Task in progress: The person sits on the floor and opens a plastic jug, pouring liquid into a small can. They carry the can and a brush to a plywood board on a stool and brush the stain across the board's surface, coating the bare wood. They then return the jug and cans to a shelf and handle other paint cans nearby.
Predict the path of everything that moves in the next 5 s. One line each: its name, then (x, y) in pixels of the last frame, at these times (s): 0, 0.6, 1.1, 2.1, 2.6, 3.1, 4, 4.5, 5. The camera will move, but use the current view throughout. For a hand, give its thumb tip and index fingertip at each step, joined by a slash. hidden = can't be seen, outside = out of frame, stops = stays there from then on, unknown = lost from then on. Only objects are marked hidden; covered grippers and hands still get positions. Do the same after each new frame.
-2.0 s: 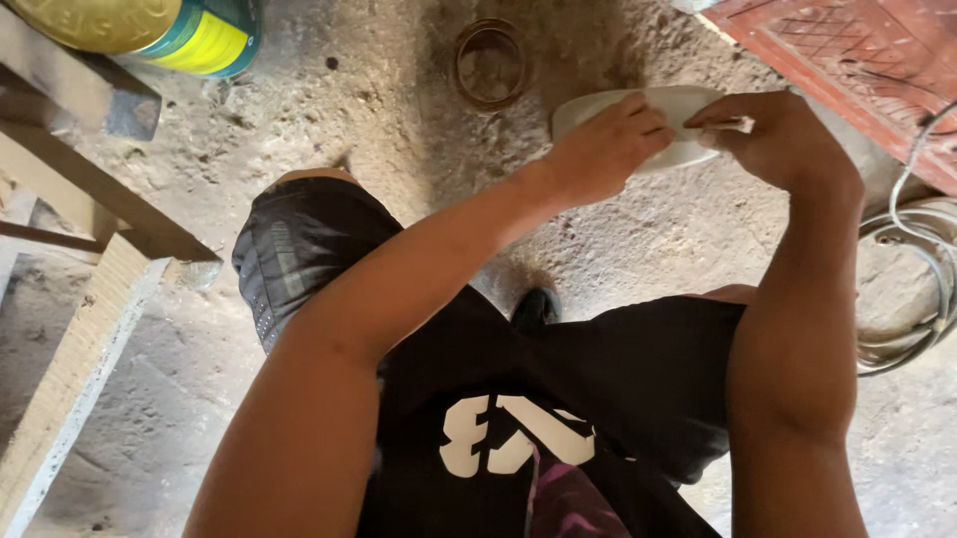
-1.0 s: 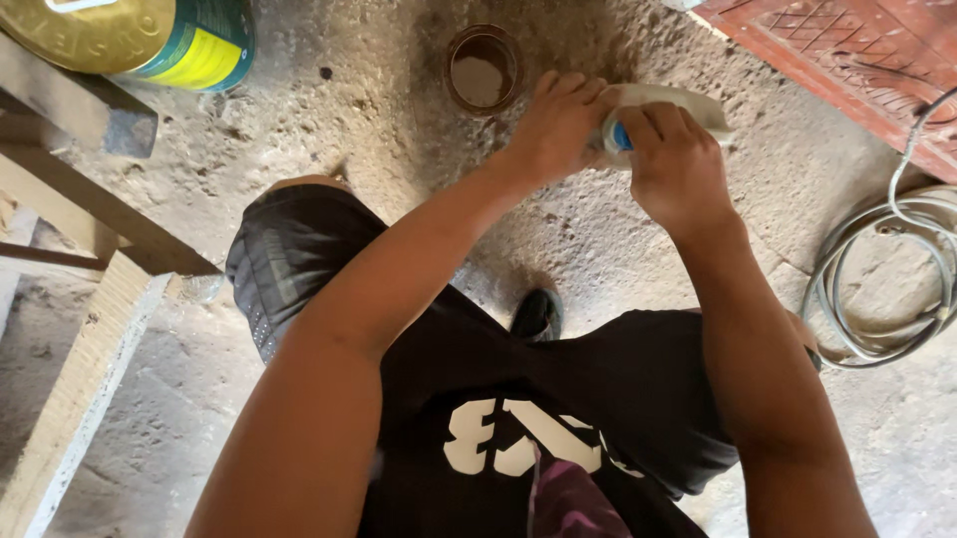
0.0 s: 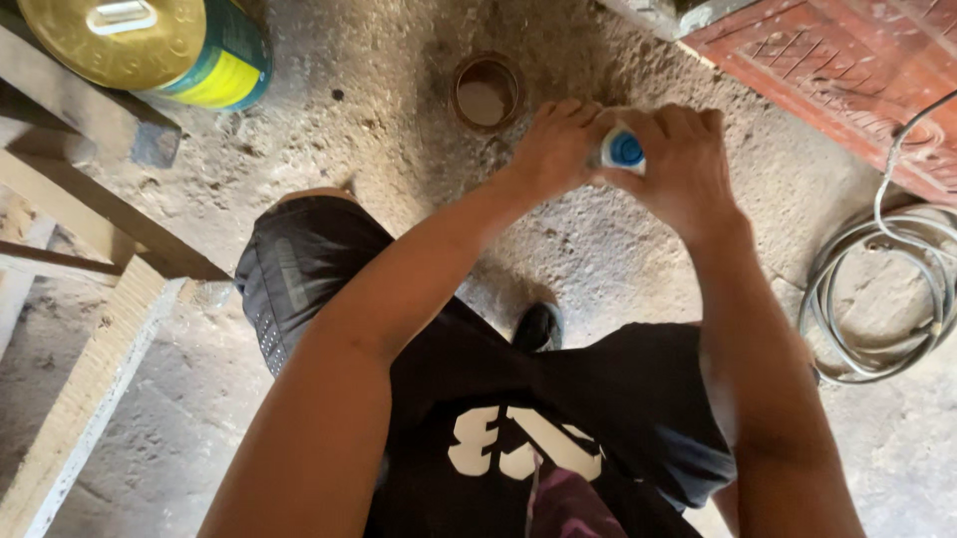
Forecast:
paintbrush with yellow handle: hidden hidden hidden hidden (320, 243) (338, 249) (505, 63) (595, 118) (636, 172)
left hand: (600, 177)/(612, 114) (598, 190)/(613, 117) (604, 190)/(615, 115) (594, 127)/(600, 52) (409, 185)/(375, 147) (370, 260)/(348, 268) (491, 83)/(471, 128) (591, 96)/(573, 134) (527, 42)/(506, 58)
right hand: (609, 174)/(634, 135) (628, 177)/(621, 155) (623, 174)/(619, 143) (654, 147)/(679, 143) unknown

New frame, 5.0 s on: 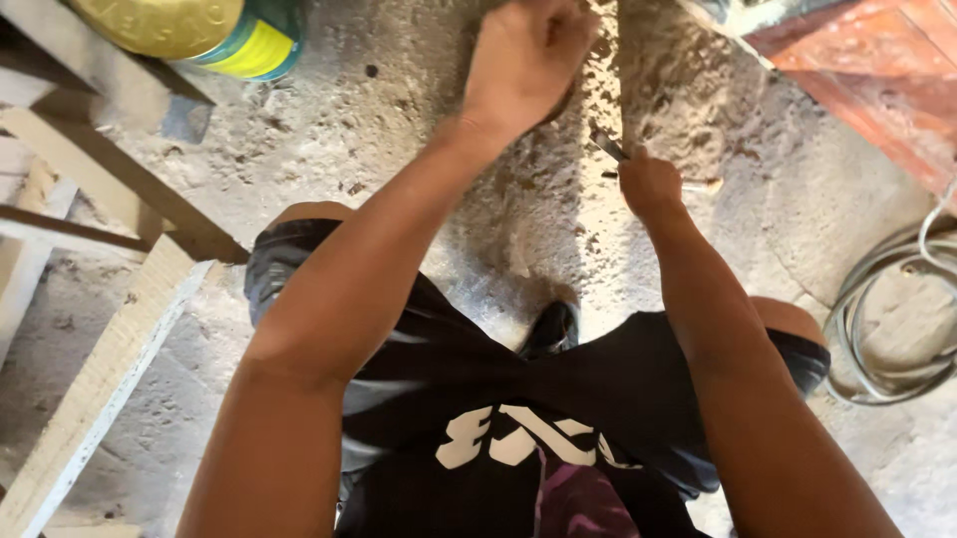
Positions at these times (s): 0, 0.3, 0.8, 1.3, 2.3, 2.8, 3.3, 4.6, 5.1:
paintbrush with yellow handle: (679, 165) (689, 187) (679, 174) (672, 178) (628, 180) (600, 181) hidden (673, 190) (641, 98)
flat metal blade with orange tip: (613, 149) (613, 149) (607, 147) (593, 177) outside outside outside hidden hidden
left hand: (589, 19)/(563, 35) (587, 9)/(561, 27) outside outside outside outside outside unknown
right hand: (623, 165)/(628, 164) (633, 157)/(640, 128) (617, 157)/(621, 151) (603, 166)/(599, 147) outside outside outside (616, 184)/(614, 168) (541, 102)/(551, 21)

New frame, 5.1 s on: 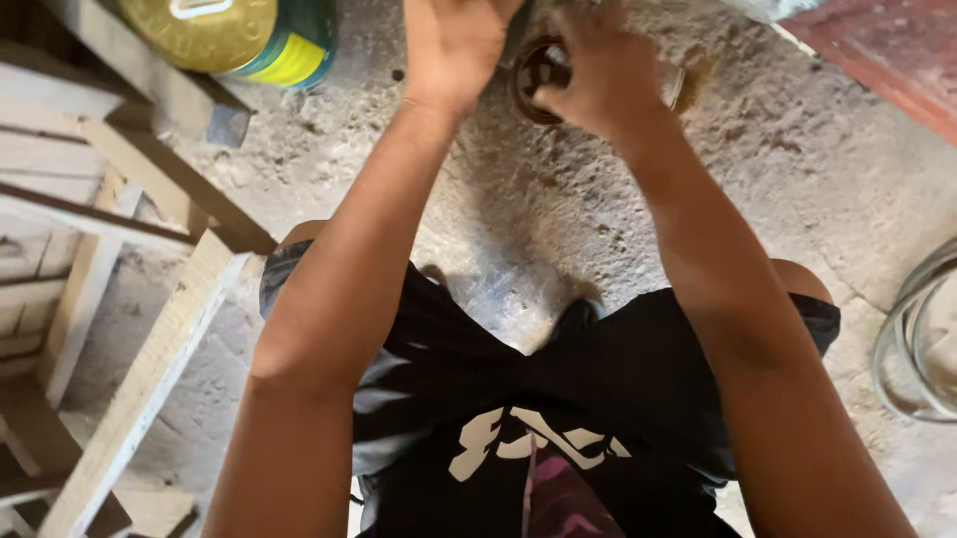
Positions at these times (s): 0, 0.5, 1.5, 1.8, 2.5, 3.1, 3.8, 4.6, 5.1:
small orange can of wood stain: (541, 78) (540, 89) (299, 464) outside outside outside outside outside outside
paintbrush with yellow handle: (668, 87) (654, 95) hidden hidden hidden hidden hidden outside outside
right hand: (562, 95)/(571, 13) (548, 123)/(531, 21) (418, 476)/(314, 259) outside outside outside outside outside outside

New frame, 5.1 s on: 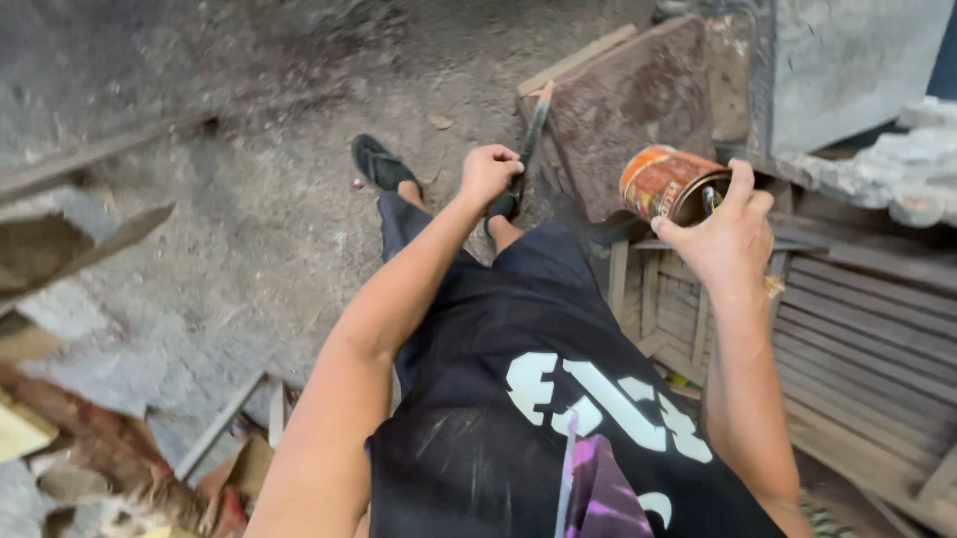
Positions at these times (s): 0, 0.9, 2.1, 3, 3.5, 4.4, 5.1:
small orange can of wood stain: (674, 188) (676, 146) outside outside outside outside outside
paintbrush with yellow handle: (772, 285) (804, 179) outside outside outside outside outside
left hand: (525, 162)/(523, 158) (603, 209)/(584, 140) outside outside outside outside outside
right hand: (657, 228)/(737, 163) (665, 192)/(710, 90) outside outside outside outside outside

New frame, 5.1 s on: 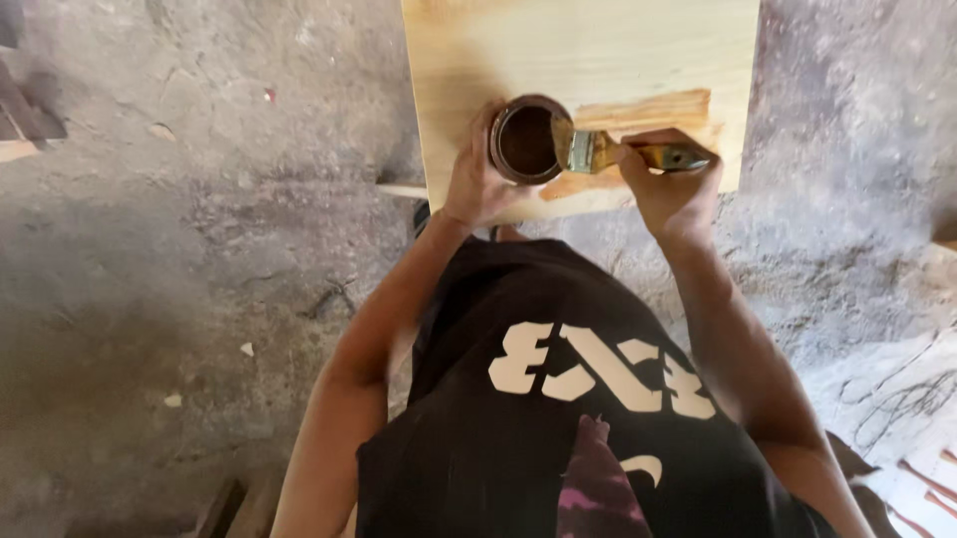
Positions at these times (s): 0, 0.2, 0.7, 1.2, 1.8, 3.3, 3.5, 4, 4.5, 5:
small orange can of wood stain: (529, 140) (530, 142) (483, 163) (483, 163) (485, 165) (476, 159) (474, 157) (474, 154) (475, 144) (475, 136)
paintbrush with yellow handle: (613, 151) (647, 162) (572, 110) (566, 75) (543, 44) outside outside (665, 111) (609, 212) (597, 221)
left hand: (544, 176)/(493, 98) (537, 177)/(492, 106) (500, 197)/(445, 125) (507, 197)/(445, 125) (500, 198)/(447, 126) (498, 200)/(439, 123) (499, 198)/(439, 121) (504, 204)/(435, 113) (502, 188)/(452, 107) (497, 178)/(447, 100)
right hand: (622, 146)/(629, 140) (675, 159)/(674, 154) (591, 112)/(593, 109) (603, 77)/(596, 79) (574, 37)/(570, 39) outside outside (670, 114)/(672, 114) (609, 237)/(605, 231) (605, 236)/(599, 233)

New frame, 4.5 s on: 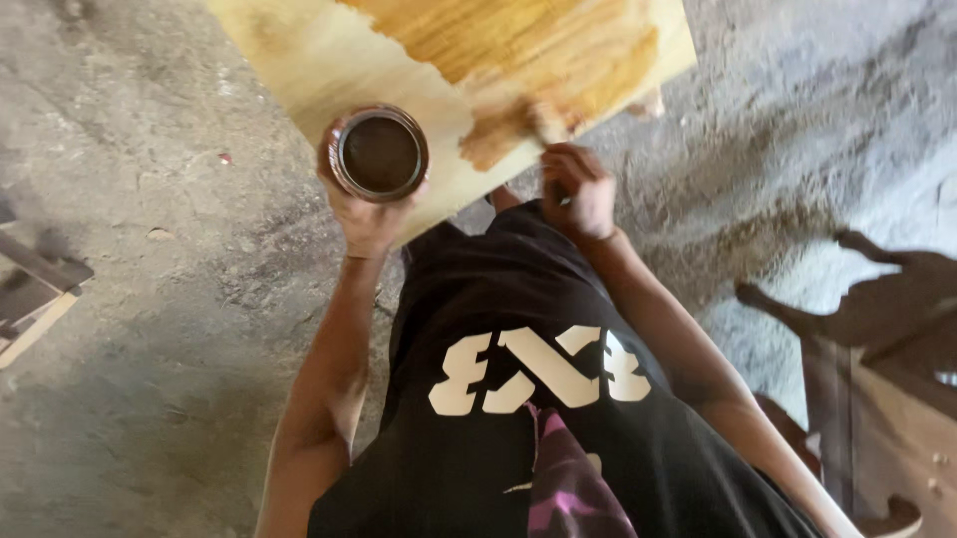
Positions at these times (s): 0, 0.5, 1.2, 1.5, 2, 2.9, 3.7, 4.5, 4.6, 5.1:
small orange can of wood stain: (377, 154) (376, 144) (388, 122) stops
paintbrush with yellow handle: (553, 146) (546, 160) (682, 72) (655, 85) (694, 23) outside outside outside outside outside
left hand: (428, 180)/(333, 132) (420, 171)/(327, 125) (435, 157)/(339, 99) (432, 159)/(343, 98) stops
right hand: (565, 172)/(557, 169) (561, 172)/(553, 171) (671, 81)/(671, 73) (668, 82)/(668, 78) (708, 25)/(694, 21) outside outside outside outside outside

